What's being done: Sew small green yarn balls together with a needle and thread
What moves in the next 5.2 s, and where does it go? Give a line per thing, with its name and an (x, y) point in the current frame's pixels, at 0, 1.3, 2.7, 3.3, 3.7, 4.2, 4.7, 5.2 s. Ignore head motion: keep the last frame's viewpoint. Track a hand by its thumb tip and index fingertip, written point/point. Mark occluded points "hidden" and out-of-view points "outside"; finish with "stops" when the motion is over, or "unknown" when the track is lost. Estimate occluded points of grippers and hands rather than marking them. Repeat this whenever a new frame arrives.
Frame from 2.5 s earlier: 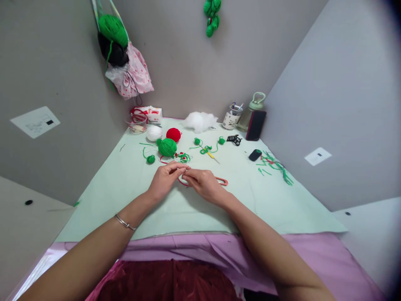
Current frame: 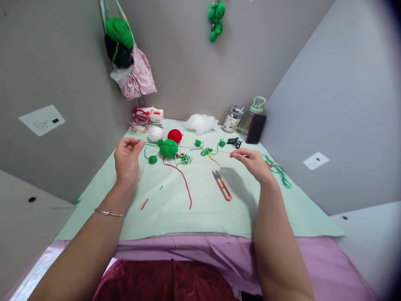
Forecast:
small green yarn ball: (198, 143) (196, 143) (177, 159) (177, 159) (179, 162) (180, 161) (179, 163) (179, 165)
needle with dark thread: (219, 151) (197, 176) (186, 164) (184, 166) (183, 168) (185, 167) (185, 168) (185, 170)
left hand: (146, 141)/(136, 143) (175, 162)/(177, 158) (175, 157)/(175, 158) (178, 159)/(173, 158) (182, 163)/(179, 159) (171, 152)/(173, 153) (181, 165)/(179, 158) (184, 168)/(181, 160)
right hand: (233, 154)/(231, 157) (197, 143)/(198, 142) (190, 164)/(188, 166) (188, 170)/(184, 172) (183, 169)/(186, 173) (186, 167)/(187, 170) (186, 170)/(184, 170) (184, 170)/(186, 172)

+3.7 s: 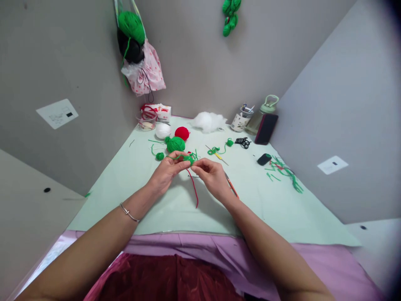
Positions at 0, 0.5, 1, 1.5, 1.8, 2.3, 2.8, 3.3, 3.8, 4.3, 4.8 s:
small green yarn ball: (189, 161) (190, 159) (189, 161) (189, 163) (191, 166) (189, 164) (190, 167) (191, 168) (189, 176) (189, 176) (192, 177)
needle with dark thread: (191, 166) (194, 165) (194, 167) (193, 169) (195, 171) (195, 169) (194, 174) (194, 174) (200, 176) (191, 174) (194, 166)
left hand: (191, 162)/(187, 157) (180, 149)/(181, 151) (190, 163)/(188, 156) (192, 166)/(190, 158) (195, 170)/(192, 161) (193, 167)/(190, 159) (198, 171)/(192, 164) (197, 170)/(194, 164) (192, 182)/(189, 176) (191, 182)/(189, 178) (195, 184)/(192, 179)
right hand: (192, 167)/(194, 171) (194, 165)/(195, 168) (194, 169)/(192, 169) (193, 169)/(195, 170) (194, 169)/(195, 169) (195, 171)/(193, 170) (193, 174)/(194, 173) (193, 174)/(189, 167) (204, 167)/(202, 167) (191, 175)/(189, 176) (196, 166)/(196, 170)

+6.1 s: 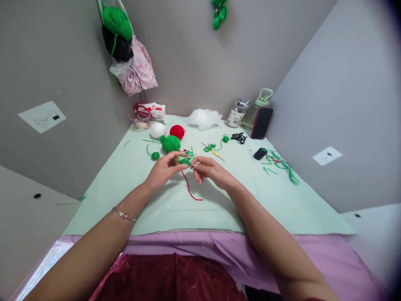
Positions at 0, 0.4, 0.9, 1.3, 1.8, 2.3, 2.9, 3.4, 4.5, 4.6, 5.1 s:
small green yarn ball: (185, 162) (187, 168) (190, 167) (192, 164) (189, 163) (186, 164) (178, 154) (181, 155) stops
left hand: (188, 166)/(187, 157) (179, 153)/(177, 154) (181, 157)/(177, 153) (190, 169)/(189, 159) (189, 169)/(188, 158) (186, 169)/(185, 164) (181, 157)/(176, 149) (183, 159)/(181, 151) (185, 160)/(180, 153) stops
right hand: (191, 165)/(193, 169) (199, 161)/(197, 167) (199, 160)/(199, 166) (199, 156)/(197, 161) (198, 157)/(191, 158) (197, 157)/(190, 161) (199, 154)/(192, 155) (194, 160)/(195, 162) (189, 164)/(190, 169) stops

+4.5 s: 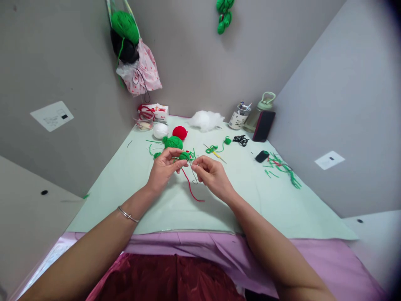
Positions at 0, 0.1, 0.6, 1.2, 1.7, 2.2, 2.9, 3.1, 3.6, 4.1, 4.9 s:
small green yarn ball: (184, 157) (184, 157) (185, 158) (185, 158) (186, 158) (185, 158) (186, 158) (186, 158) (187, 160) (187, 165) (191, 167)
needle with dark thread: (190, 164) (190, 164) (190, 163) (189, 163) (189, 164) (189, 163) (189, 164) (190, 164) (190, 164) (192, 163) (243, 144)
left hand: (188, 161)/(183, 154) (188, 161)/(182, 154) (189, 162)/(182, 156) (187, 162)/(181, 156) (189, 163)/(182, 158) (189, 162)/(182, 157) (189, 163)/(184, 156) (189, 163)/(183, 157) (190, 164)/(185, 158) (192, 169)/(191, 163) (193, 174)/(195, 165)
right hand: (192, 165)/(192, 170) (191, 165)/(192, 170) (190, 166)/(193, 170) (191, 165)/(188, 166) (190, 165)/(192, 169) (193, 166)/(189, 167) (193, 165)/(191, 169) (193, 166)/(191, 169) (190, 165)/(193, 167) (193, 166)/(192, 167) (250, 135)/(251, 138)

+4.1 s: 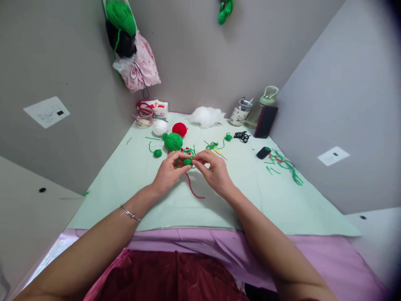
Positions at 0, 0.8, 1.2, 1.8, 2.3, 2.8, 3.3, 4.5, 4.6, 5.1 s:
needle with dark thread: (192, 160) (244, 140) (191, 158) (190, 161) (195, 157) (204, 154) (194, 160) (192, 161) stops
left hand: (193, 166)/(191, 159) (194, 171)/(195, 162) (189, 161)/(188, 155) (189, 161)/(192, 155) (190, 161)/(194, 154) (184, 155)/(189, 149) (187, 157)/(190, 152) stops
right hand: (193, 162)/(192, 164) (252, 131)/(253, 134) (194, 156)/(194, 159) (191, 161)/(188, 165) (195, 158)/(192, 163) (209, 151)/(203, 148) (197, 162)/(194, 164) (196, 163)/(194, 167) (195, 163)/(193, 166) (193, 163)/(190, 164)

